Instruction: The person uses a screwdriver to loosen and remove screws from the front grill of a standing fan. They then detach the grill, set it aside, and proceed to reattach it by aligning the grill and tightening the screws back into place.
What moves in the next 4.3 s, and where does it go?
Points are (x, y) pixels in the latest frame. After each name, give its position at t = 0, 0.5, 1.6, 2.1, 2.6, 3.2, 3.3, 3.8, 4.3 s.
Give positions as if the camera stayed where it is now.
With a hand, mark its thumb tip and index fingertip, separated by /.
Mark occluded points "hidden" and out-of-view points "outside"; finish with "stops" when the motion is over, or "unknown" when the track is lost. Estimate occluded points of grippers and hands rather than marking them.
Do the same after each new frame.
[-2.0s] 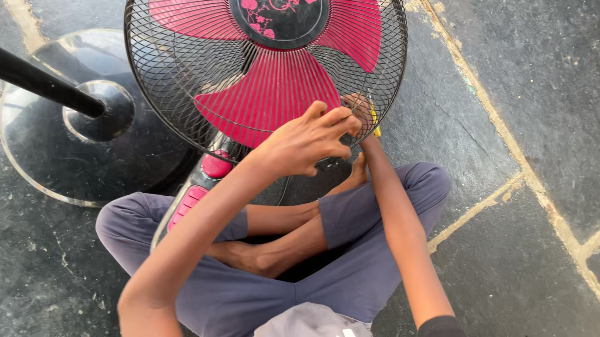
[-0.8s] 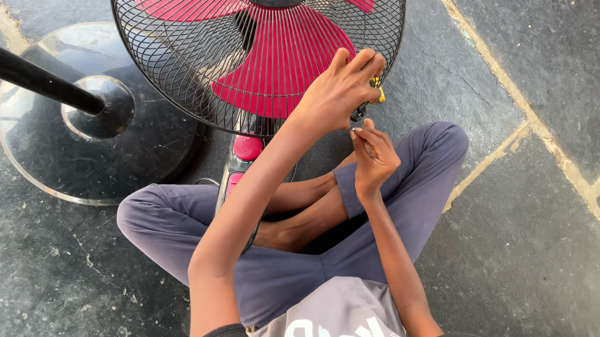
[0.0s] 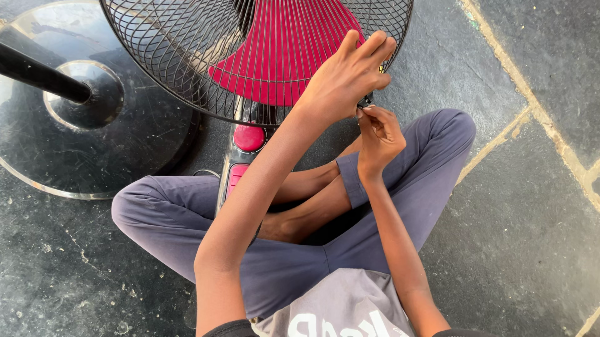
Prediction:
fan head with black wire grill and pink blades: (261, 41) (261, 50) (257, 49) (261, 47) (259, 37) (260, 41) (261, 41) (282, 39) (298, 37)
yellow screwdriver: (382, 68) (382, 68) (382, 68) (382, 68) (368, 72) (376, 75) (383, 73) (396, 128) (389, 117)
left hand: (351, 103)/(372, 83) (352, 107)/(371, 84) (351, 109)/(373, 85) (346, 105)/(370, 87) (345, 102)/(370, 85) (348, 107)/(368, 88) (347, 108)/(369, 89) (352, 123)/(367, 110) (375, 119)/(398, 96)
right hand: (361, 114)/(367, 109) (361, 112)/(370, 109) (359, 111)/(368, 106) (369, 108)/(373, 106) (367, 78)/(379, 72) (377, 77)/(381, 70) (383, 81)/(388, 73) (410, 127)/(408, 115) (396, 119)/(398, 106)

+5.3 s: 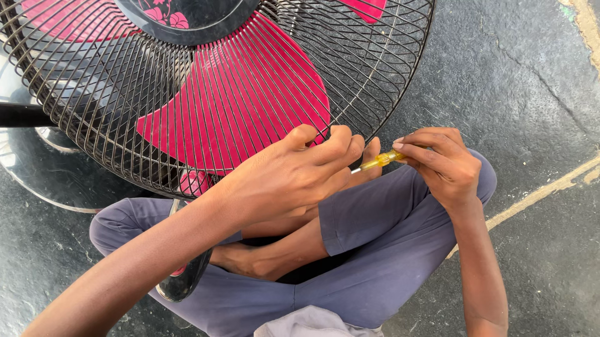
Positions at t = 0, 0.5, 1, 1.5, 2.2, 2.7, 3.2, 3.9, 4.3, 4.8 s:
yellow screwdriver: (386, 159) (396, 160) (397, 149) (393, 154) (391, 158) (387, 156) (389, 154) (389, 151) (385, 157) (381, 153)
left hand: (328, 177)/(383, 151) (329, 186)/(371, 146) (322, 174)/(368, 149) (317, 168)/(346, 140) (322, 164)/(351, 137) (322, 161)/(351, 135) (320, 161)/(343, 137) (319, 160)/(342, 137) (324, 158)/(353, 136) (318, 167)/(356, 140)
right hand: (399, 158)/(398, 144) (406, 157)/(397, 146) (402, 158)/(400, 138) (400, 152)/(398, 142) (392, 156)/(399, 148) (391, 160)/(391, 148) (395, 160)/(395, 147) (392, 162)/(391, 144) (388, 153)/(386, 148) (385, 162)/(383, 147)

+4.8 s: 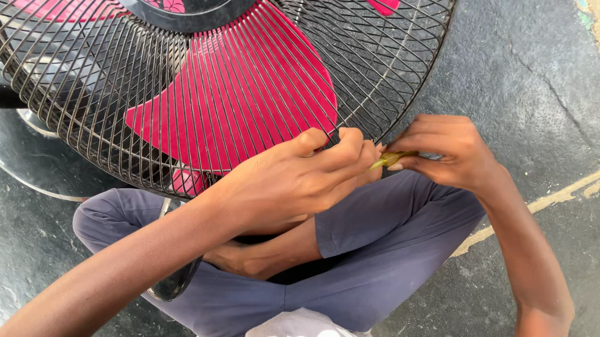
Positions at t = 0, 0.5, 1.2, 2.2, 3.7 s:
yellow screwdriver: (394, 158) (402, 172) (399, 162) (405, 167) (397, 162)
left hand: (328, 172)/(372, 147) (331, 171)/(358, 149) (330, 177)/(383, 156) (334, 185)/(377, 160) (342, 189)/(364, 167)
right hand: (396, 167)/(395, 151) (399, 179)/(397, 162) (405, 170)/(396, 159) (403, 179)/(403, 159) (400, 162)/(396, 156)

